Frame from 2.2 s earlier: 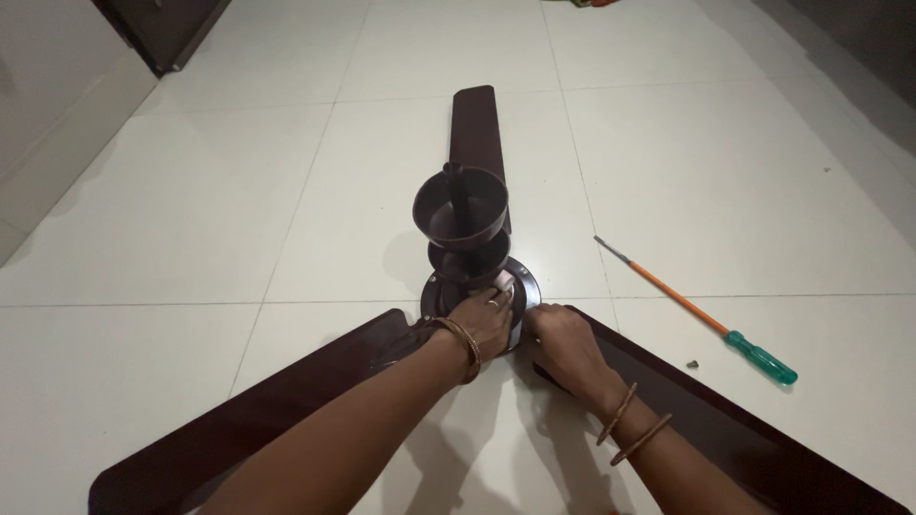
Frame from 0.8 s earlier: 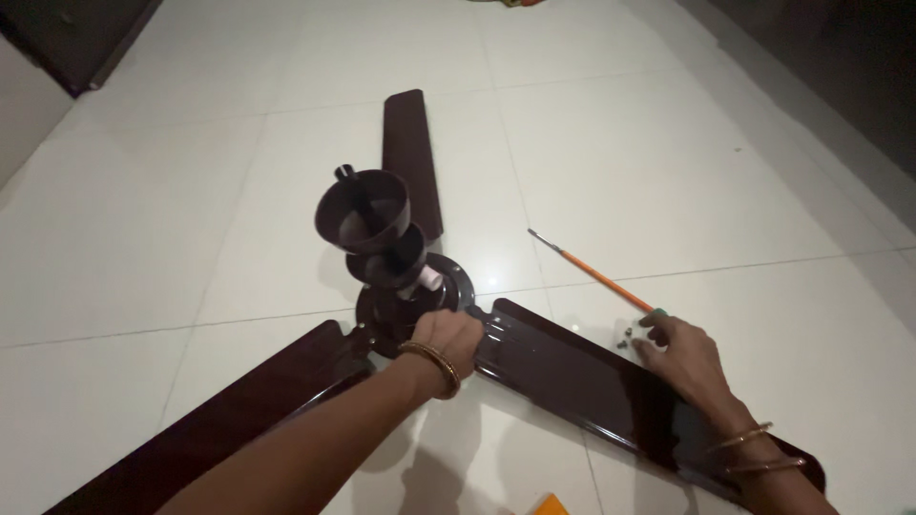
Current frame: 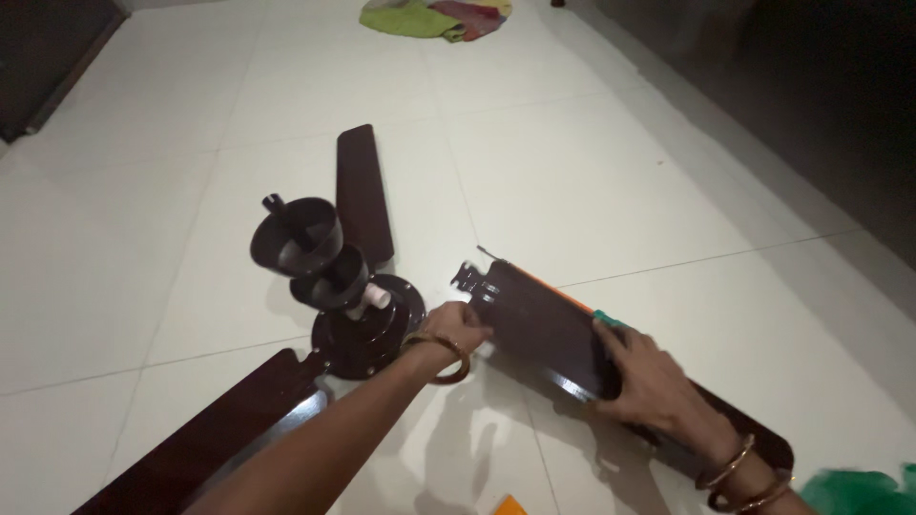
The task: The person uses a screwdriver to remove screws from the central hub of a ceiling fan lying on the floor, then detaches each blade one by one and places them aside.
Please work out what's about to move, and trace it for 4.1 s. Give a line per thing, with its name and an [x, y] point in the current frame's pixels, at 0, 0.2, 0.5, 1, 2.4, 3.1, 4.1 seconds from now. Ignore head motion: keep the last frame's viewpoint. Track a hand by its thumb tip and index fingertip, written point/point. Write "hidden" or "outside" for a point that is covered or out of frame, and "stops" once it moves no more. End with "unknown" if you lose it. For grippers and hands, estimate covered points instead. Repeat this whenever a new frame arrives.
dark brown fan blade: [615, 372] [665, 334] [712, 339] [720, 350] [703, 315] stops
left hand: [490, 334]/[475, 331] [536, 307]/[518, 295] [590, 299]/[573, 283] [595, 310]/[584, 291] [355, 380]/[330, 343] [321, 373]/[327, 318] [352, 362]/[324, 316]
right hand: [590, 414]/[597, 317] [630, 366]/[664, 286] [666, 337]/[717, 292] [663, 334]/[715, 304] [442, 296]/[450, 294] [425, 303]/[429, 304] [393, 355]/[412, 363]

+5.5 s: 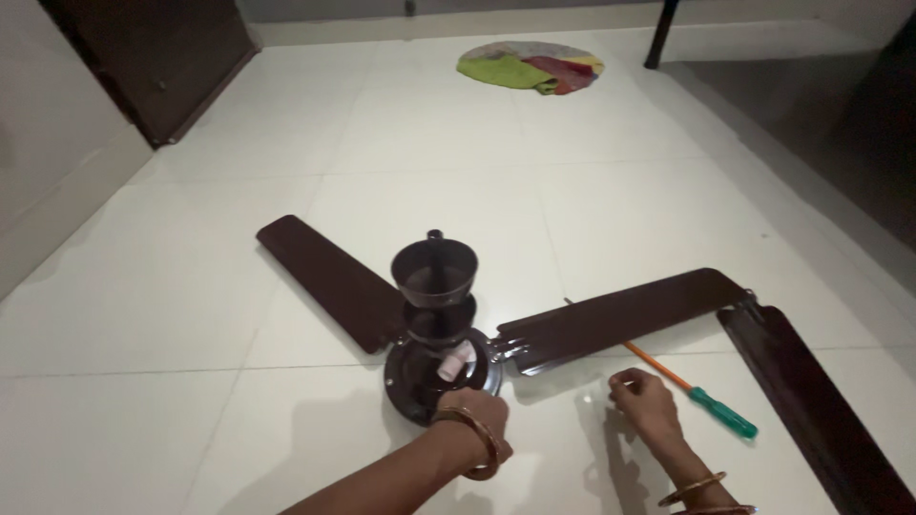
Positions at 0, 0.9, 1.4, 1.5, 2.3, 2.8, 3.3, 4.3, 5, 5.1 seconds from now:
orange screwdriver with green handle: [673, 378] [710, 396] [755, 395] [705, 396] [557, 315] [540, 316] [534, 316] [521, 302] stops
left hand: [491, 447]/[480, 439] [563, 460]/[546, 436] [616, 432]/[614, 368] [626, 418]/[614, 378] [459, 431]/[467, 405] [454, 441]/[472, 413] [453, 454]/[459, 393] [447, 481]/[457, 414] stops
right hand: [616, 383]/[616, 383] [752, 436]/[752, 419] [818, 409]/[815, 385] [759, 379]/[777, 352] [574, 284]/[582, 272] [552, 291]/[562, 278] [547, 287]/[558, 277] [527, 267]/[550, 266] [521, 273]/[526, 256] [524, 273]/[536, 258]

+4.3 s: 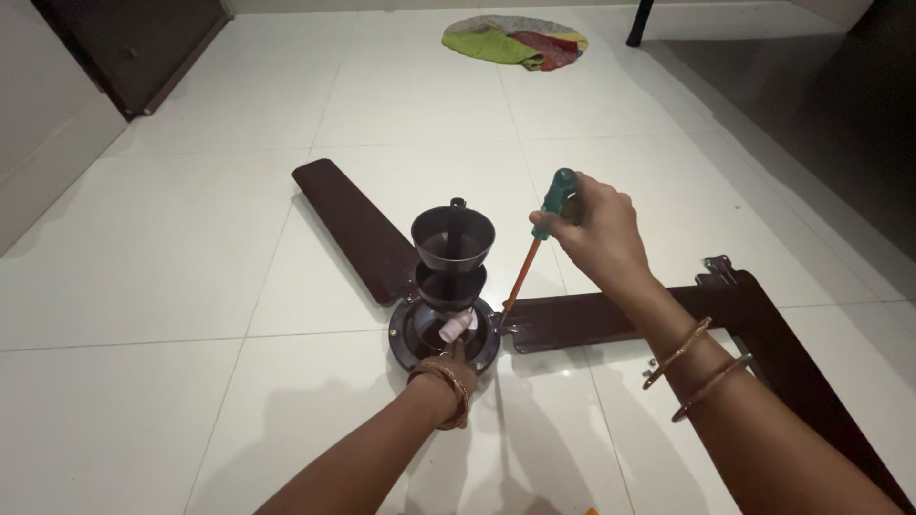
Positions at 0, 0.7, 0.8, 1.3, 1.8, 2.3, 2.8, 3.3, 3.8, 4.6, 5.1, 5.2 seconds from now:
left hand: [456, 427]/[461, 368] [450, 425]/[454, 366] [449, 426]/[456, 366] [448, 428]/[457, 372] [457, 425]/[447, 390] [550, 228]/[528, 193] [568, 219]/[539, 198] [550, 222]/[563, 196] [571, 216]/[574, 184] [567, 208]/[566, 190] [566, 207]/[568, 190] [569, 210]/[560, 191]
right hand: [537, 219]/[558, 218] [532, 224]/[535, 209] [534, 224]/[544, 211] [528, 220]/[538, 208] [537, 248]/[529, 235] [540, 246]/[535, 216] [540, 243]/[550, 220] [541, 240]/[546, 225] [538, 237]/[544, 231] [534, 231]/[554, 219] [537, 230]/[545, 216] [542, 230]/[556, 212]

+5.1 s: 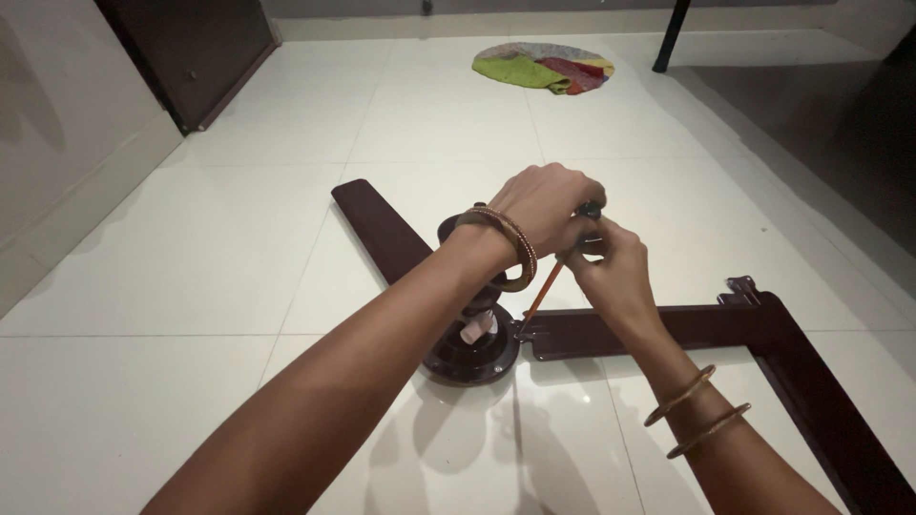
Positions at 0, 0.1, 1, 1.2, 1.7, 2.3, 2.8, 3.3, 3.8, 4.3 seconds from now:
left hand: [588, 226]/[590, 210] [590, 229]/[582, 211] [594, 222]/[574, 203] [597, 225]/[595, 189] [596, 224]/[583, 210] [587, 223]/[586, 209] [592, 236]/[597, 207] [601, 230]/[576, 210] [588, 229]/[593, 219] [598, 230]/[587, 197]
right hand: [560, 247]/[567, 234] [564, 247]/[578, 231] [561, 244]/[577, 239] [566, 245]/[573, 236] [568, 238]/[581, 224] [564, 239]/[573, 216] [572, 242]/[573, 229] [566, 246]/[577, 237] [573, 244]/[576, 222] [572, 254]/[571, 243]

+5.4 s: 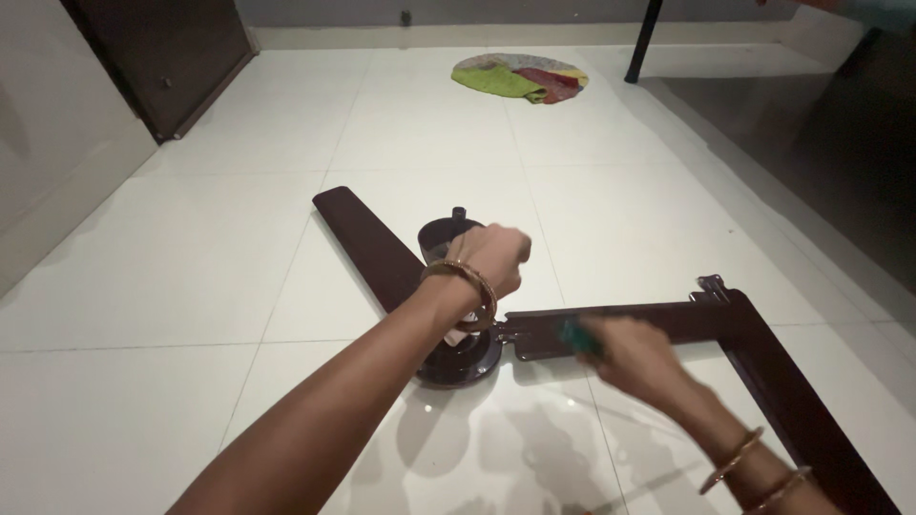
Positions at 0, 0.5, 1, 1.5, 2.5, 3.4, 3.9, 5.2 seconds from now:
orange screwdriver with green handle: [630, 358] [637, 446] [617, 443] [617, 443] [617, 443] [617, 443] [631, 450] [544, 315]
left hand: [503, 261]/[521, 257] [478, 321]/[478, 323] [458, 374]/[464, 365] [445, 389]/[469, 357] [451, 389]/[463, 366] [472, 392]/[479, 381] [497, 405]/[493, 390] [558, 250]/[542, 233]
right hand: [585, 356]/[575, 342] [560, 425]/[567, 426] [526, 358]/[530, 353] [497, 342]/[498, 335] [524, 342]/[518, 320] [649, 401]/[649, 387] [560, 438]/[560, 428] [550, 275]/[558, 263]

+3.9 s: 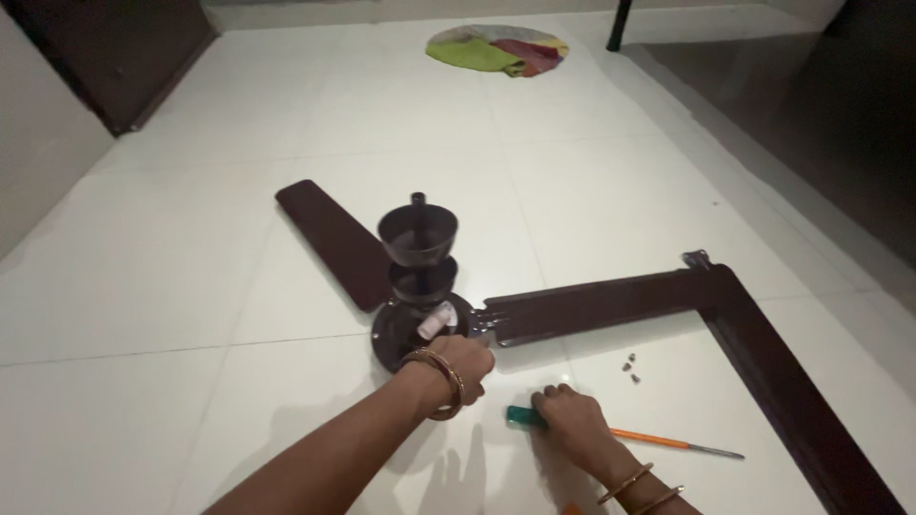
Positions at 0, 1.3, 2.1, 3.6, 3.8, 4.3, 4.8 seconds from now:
dark brown ceiling fan: [424, 325] [424, 325] [420, 328] [414, 330] [415, 333] [414, 331] [405, 330]
orange screwdriver with green handle: [613, 432] [503, 305] [503, 245] [480, 242] stops
left hand: [473, 394]/[469, 378] [521, 231]/[505, 213] [442, 377]/[443, 376] [425, 399]/[425, 386] [424, 398]/[426, 385] [425, 399]/[425, 386] [495, 171]/[495, 123]
right hand: [541, 422]/[541, 412] [516, 258]/[524, 244] [520, 215]/[537, 217] [502, 218]/[504, 208] [503, 217]/[506, 207] [498, 221]/[500, 210] [501, 223]/[495, 210]

